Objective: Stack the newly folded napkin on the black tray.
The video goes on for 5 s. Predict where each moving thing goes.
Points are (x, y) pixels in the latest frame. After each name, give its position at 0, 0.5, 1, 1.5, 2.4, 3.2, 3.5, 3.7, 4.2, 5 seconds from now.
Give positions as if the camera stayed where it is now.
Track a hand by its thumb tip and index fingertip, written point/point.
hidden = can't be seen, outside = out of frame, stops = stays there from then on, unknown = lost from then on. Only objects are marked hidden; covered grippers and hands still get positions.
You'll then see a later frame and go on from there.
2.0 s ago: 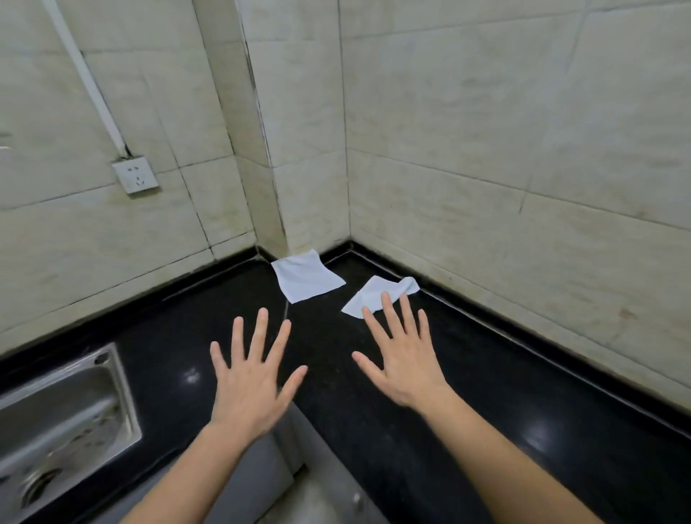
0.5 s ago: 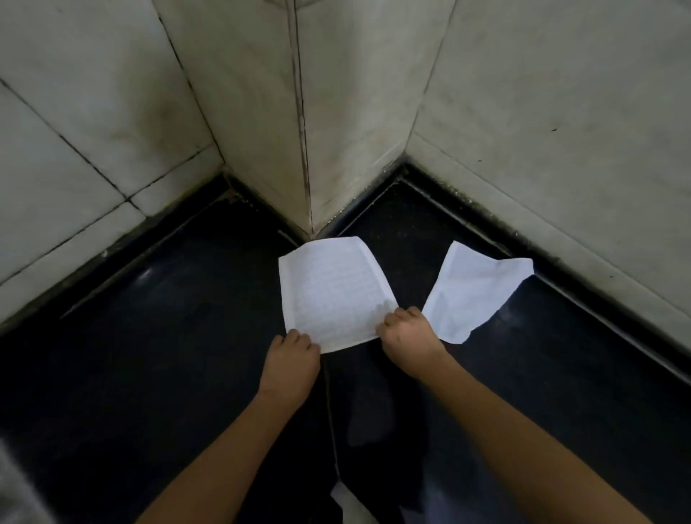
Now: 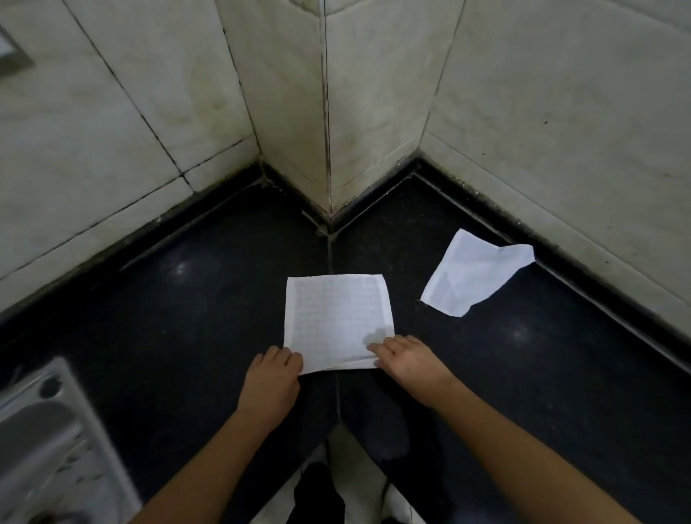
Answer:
white cloth napkin: (338, 322) (328, 368) (324, 340) (323, 332) (330, 335) (306, 336) (290, 330) (283, 334) (291, 335) (293, 348)
left hand: (281, 393)/(290, 380) (281, 416)/(286, 402) (278, 319)/(278, 315) (276, 316)/(276, 311) (329, 350)/(317, 310) (277, 318)/(270, 292) (244, 339)/(239, 318) (245, 341)/(239, 321) (284, 346)/(277, 315) (280, 343)/(280, 318)
right hand: (381, 361)/(378, 349) (390, 396)/(382, 387) (376, 305)/(376, 299) (376, 306)/(377, 300) (368, 331)/(390, 318) (338, 327)/(342, 309) (274, 340)/(284, 319) (282, 339)/(291, 323) (303, 347)/(316, 313) (319, 358)/(329, 355)

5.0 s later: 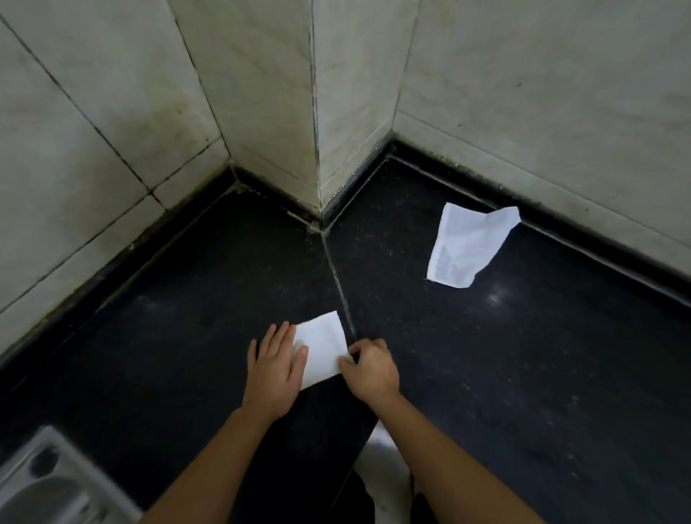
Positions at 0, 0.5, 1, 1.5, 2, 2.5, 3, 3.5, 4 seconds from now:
white cloth napkin: (320, 349) (393, 370) outside outside hidden hidden hidden outside outside
left hand: (301, 347)/(291, 323) (374, 368)/(388, 352) outside outside unknown
right hand: (342, 355)/(350, 350) (414, 382)/(415, 377) outside unknown

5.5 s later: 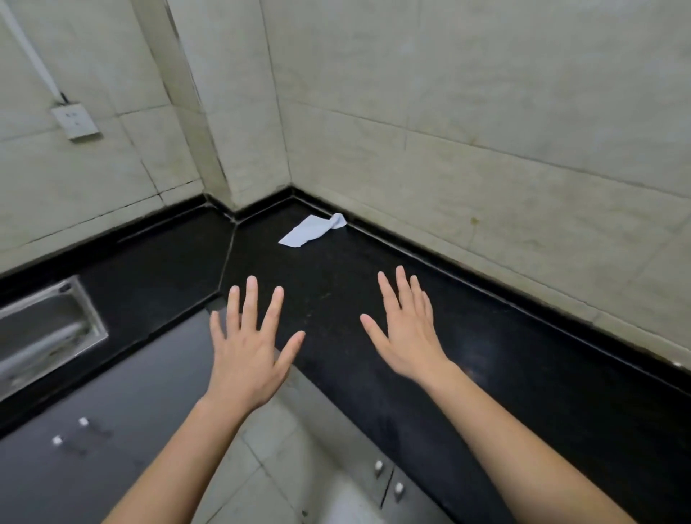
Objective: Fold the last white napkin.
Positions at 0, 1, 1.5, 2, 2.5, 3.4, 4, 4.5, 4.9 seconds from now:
white cloth napkin: (311, 229) (311, 229) (305, 231) (300, 253) (273, 265) (299, 232) (319, 228) (301, 301) (296, 303)
left hand: (298, 332)/(275, 290) (271, 250)/(267, 228) (273, 253)/(282, 244) (257, 273)/(263, 267) (242, 288)/(243, 286) (267, 218)/(265, 213) (285, 207)/(285, 202) (251, 309)/(253, 303) (250, 311)/(250, 312)
right hand: (366, 314)/(384, 272) (317, 248)/(327, 221) (297, 248)/(301, 232) (299, 274)/(304, 282) (282, 246)/(290, 236) (310, 220)/(313, 220) (340, 225)/(337, 220) (311, 333)/(311, 331) (307, 331)/(309, 330)

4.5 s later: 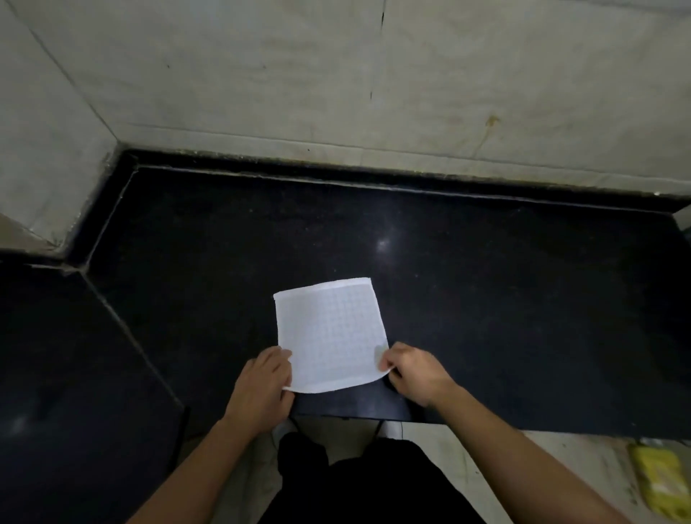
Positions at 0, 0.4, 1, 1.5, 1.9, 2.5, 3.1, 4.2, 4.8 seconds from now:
white cloth napkin: (331, 335) (331, 343) (329, 324) (326, 315) (316, 311) (317, 316) (334, 317) (318, 287) (304, 282)
left hand: (282, 401)/(281, 392) (284, 406)/(282, 405) (276, 338)/(279, 331) (270, 313)/(269, 310) (288, 322)/(280, 302) (296, 340)/(283, 313) (324, 298)/(339, 273) (311, 246)/(314, 245) (278, 282)/(284, 277)
right hand: (393, 373)/(384, 367) (394, 377)/(393, 374) (382, 321)/(379, 314) (370, 292)/(371, 288) (348, 305)/(352, 283) (336, 317)/(345, 288) (373, 323)/(384, 323) (348, 253)/(350, 253) (333, 294)/(330, 288)

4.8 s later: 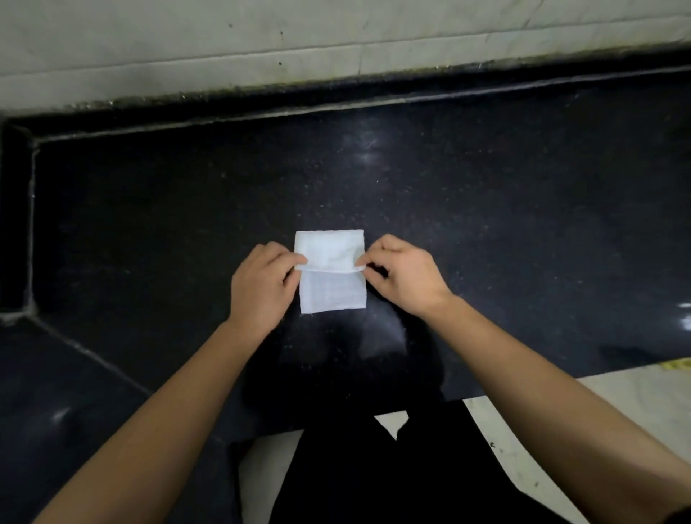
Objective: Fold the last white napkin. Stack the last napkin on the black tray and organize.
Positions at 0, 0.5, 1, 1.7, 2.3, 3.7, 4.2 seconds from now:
white cloth napkin: (331, 270) (333, 280) (334, 283) (332, 287) (324, 291) outside outside
left hand: (292, 270)/(298, 261) (297, 310)/(306, 304) (320, 288)/(310, 251) (310, 273)/(307, 257) (303, 296)/(303, 287) outside outside
right hand: (367, 270)/(361, 264) (372, 305)/(362, 301) (342, 291)/(352, 247) (352, 269)/(352, 249) (353, 285)/(361, 294) outside outside

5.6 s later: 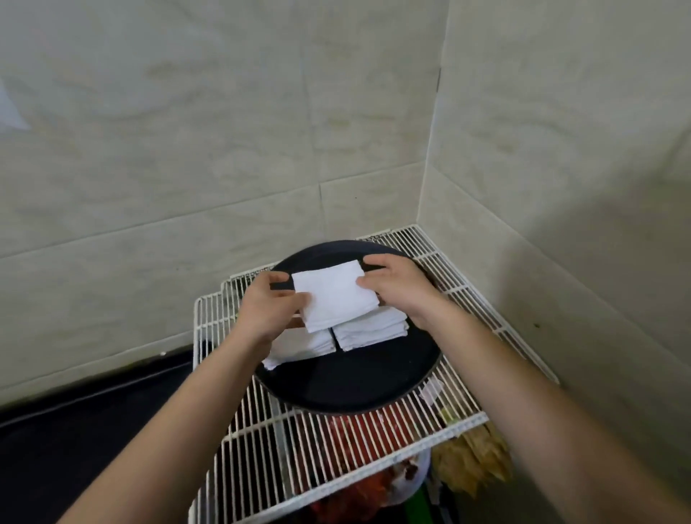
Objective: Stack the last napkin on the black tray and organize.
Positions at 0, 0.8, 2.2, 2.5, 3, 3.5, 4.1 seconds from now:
white cloth napkin: (376, 316) (376, 316) (376, 316) (376, 316) (355, 305) (363, 303) (355, 302)
white cloth napkin: (335, 294) (284, 320) (286, 319) (284, 317) (289, 315) (301, 311) (300, 309)
stack of folded white napkins: (298, 341) (298, 341) (291, 339) (290, 338) (294, 333) (304, 328) (304, 326)
stack of folded white napkins: (371, 327) (371, 327) (371, 327) (371, 327) (359, 321) (367, 319) (359, 319)
left hand: (308, 299)/(290, 282) (259, 321)/(249, 315) (281, 360)/(260, 319) (271, 358)/(264, 339) (268, 313)/(251, 306) (283, 319)/(290, 295) (261, 285)/(249, 277)
right hand: (359, 280)/(363, 259) (309, 305)/(310, 291) (312, 343)/(312, 318) (316, 341)/(316, 325) (382, 296)/(400, 273) (392, 298)/(395, 283) (368, 278)/(380, 248)

